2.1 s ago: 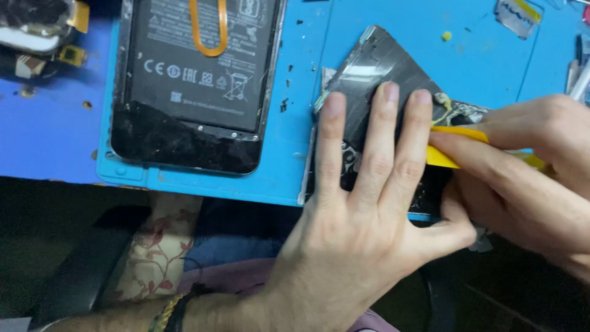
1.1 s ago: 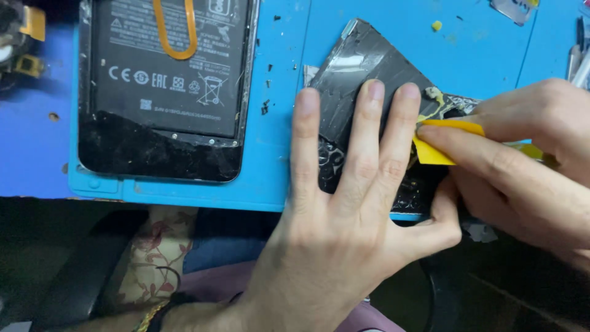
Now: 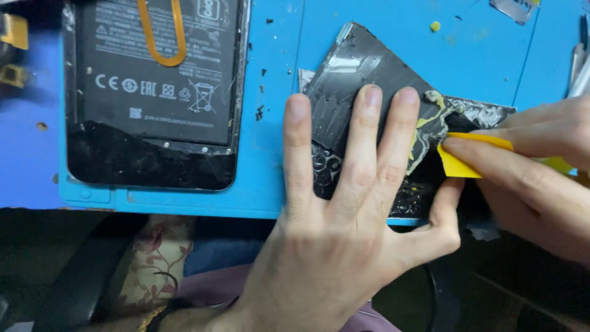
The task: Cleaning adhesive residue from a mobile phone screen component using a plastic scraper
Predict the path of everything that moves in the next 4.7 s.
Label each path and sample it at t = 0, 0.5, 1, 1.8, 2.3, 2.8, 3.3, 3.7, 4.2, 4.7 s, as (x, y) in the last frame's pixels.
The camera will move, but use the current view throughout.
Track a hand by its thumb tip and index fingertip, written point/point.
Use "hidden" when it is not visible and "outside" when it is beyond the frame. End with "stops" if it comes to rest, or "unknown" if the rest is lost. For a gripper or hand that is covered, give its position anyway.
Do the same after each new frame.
yellow plastic scraper: (468, 155) (439, 140) (476, 147) (451, 139) (468, 150) (454, 148) (446, 143) (449, 145) (466, 151) (461, 149)
left hand: (453, 195)/(458, 161) (447, 194)/(452, 166) (450, 191)/(461, 158) (451, 191)/(457, 160) (448, 195)/(460, 157) (454, 201)/(455, 136) (452, 197)/(457, 141) (457, 197)/(444, 117) (458, 202)/(469, 148) (454, 199)/(464, 167)
right hand: (478, 160)/(445, 135) (472, 159)/(438, 126) (486, 153)/(460, 133) (459, 161)/(418, 119) (475, 160)/(453, 135) (465, 168)/(433, 132) (460, 150)/(431, 123) (466, 159)/(432, 125) (478, 152)/(436, 132) (482, 173)/(450, 130)

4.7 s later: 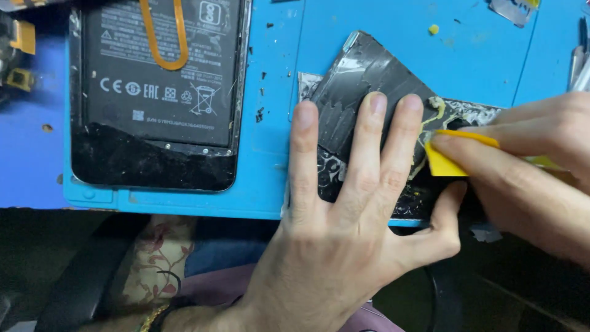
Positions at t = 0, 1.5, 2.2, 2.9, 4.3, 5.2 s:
yellow plastic scraper: (455, 153) (451, 140) (477, 148) (463, 141) (462, 146) (452, 142)
left hand: (448, 204)/(457, 172) (458, 201)/(430, 122) (452, 197)/(456, 171) (461, 201)/(441, 127) (452, 204)/(459, 159) (455, 210)/(458, 147)
right hand: (476, 177)/(444, 134) (460, 145)/(425, 120) (490, 153)/(463, 133) (474, 140)/(443, 126) (468, 155)/(441, 128) (462, 141)/(431, 125)

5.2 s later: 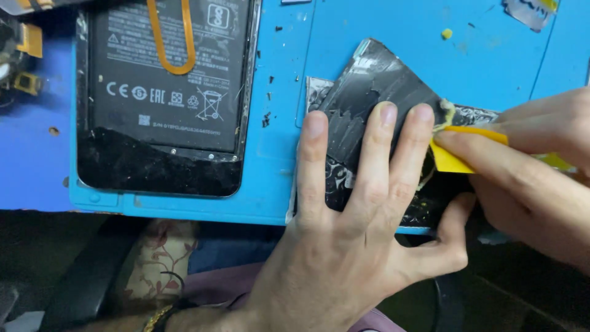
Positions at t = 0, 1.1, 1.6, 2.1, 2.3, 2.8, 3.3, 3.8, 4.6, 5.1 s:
yellow plastic scraper: (462, 149) (506, 184) (506, 156) (499, 161) (516, 163) (486, 139) (526, 152) (488, 129) (500, 145) (486, 140)
left hand: (464, 219)/(469, 155) (443, 188)/(465, 143) (459, 167)/(459, 108) (455, 162)/(466, 117) (468, 183)/(449, 107) (466, 227)/(483, 207) (502, 212)/(517, 189) (493, 211)/(506, 181) (492, 207)/(492, 176) (474, 201)/(500, 171)
right hand: (472, 148)/(441, 132) (507, 222)/(508, 165) (512, 174)/(508, 138) (512, 183)/(503, 140) (504, 198)/(516, 134) (507, 164)/(485, 121) (535, 190)/(510, 124) (500, 168)/(479, 114) (516, 174)/(490, 120) (523, 153)/(497, 127)

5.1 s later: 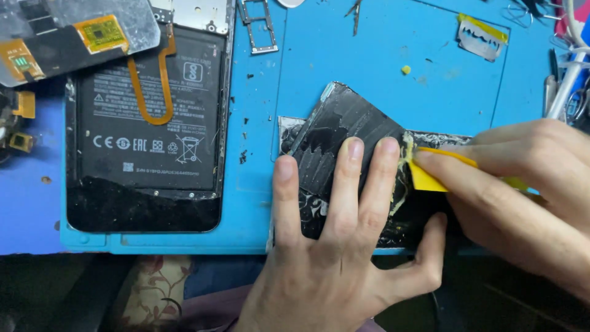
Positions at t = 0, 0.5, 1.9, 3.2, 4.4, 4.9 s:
yellow plastic scraper: (437, 170) (471, 189) (469, 179) (460, 173) (468, 179) (439, 166)
left hand: (421, 229)/(436, 205) (408, 294)/(451, 193) (435, 213)/(441, 185) (430, 207)/(436, 185) (423, 210)/(434, 189) (425, 208)/(439, 182)
right hand: (469, 181)/(444, 159) (480, 207)/(454, 171) (489, 201)/(454, 159) (478, 184)/(447, 146) (487, 185)/(447, 150) (453, 189)/(422, 138)

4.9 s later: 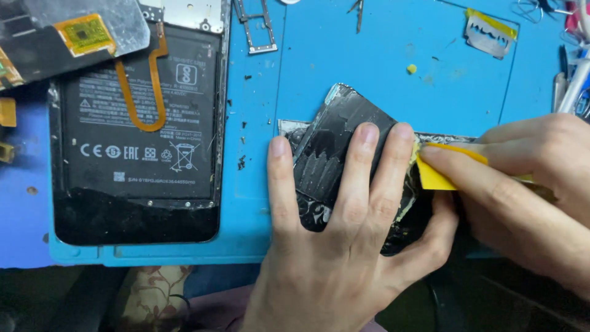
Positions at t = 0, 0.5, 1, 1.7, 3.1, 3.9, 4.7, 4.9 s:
yellow plastic scraper: (445, 167) (448, 170) (468, 180) (469, 174) (449, 169) (448, 176) (468, 185) (442, 180)
left hand: (432, 214)/(448, 187) (433, 217)/(446, 191) (429, 214)/(442, 195) (434, 215)/(449, 196) (431, 218)/(448, 194) (433, 219)/(448, 195) (430, 220)/(444, 202) (434, 226)/(447, 200)
right hand: (460, 191)/(428, 138) (454, 191)/(425, 146) (472, 185)/(447, 155) (477, 187)/(448, 149) (463, 195)/(431, 145) (459, 197)/(422, 153) (475, 198)/(439, 161) (472, 200)/(435, 158)

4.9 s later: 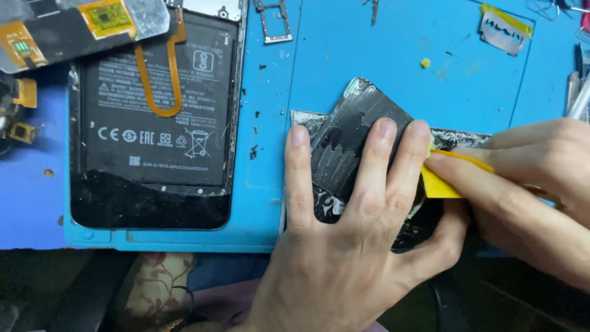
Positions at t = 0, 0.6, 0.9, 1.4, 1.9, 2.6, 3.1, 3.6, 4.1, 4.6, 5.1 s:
yellow plastic scraper: (450, 174) (448, 167) (445, 165) (470, 174) (458, 175) (467, 179) (448, 171) (470, 171) (453, 169) (458, 155) (479, 174)
left hand: (442, 218)/(456, 192) (448, 220)/(460, 187) (458, 224)/(467, 188) (446, 210)/(460, 193) (443, 215)/(454, 196) (444, 220)/(454, 199) (449, 228)/(464, 192) (441, 219)/(455, 195) (443, 218)/(458, 195) (444, 217)/(459, 192) (436, 210)/(456, 192)
right hand: (480, 195)/(444, 152) (477, 200)/(448, 151) (480, 198)/(458, 149) (478, 191)/(460, 152) (488, 188)/(465, 155) (479, 194)/(455, 157) (489, 185)/(467, 149) (482, 195)/(462, 149) (497, 196)/(478, 157) (463, 182)/(446, 130) (502, 183)/(474, 147)

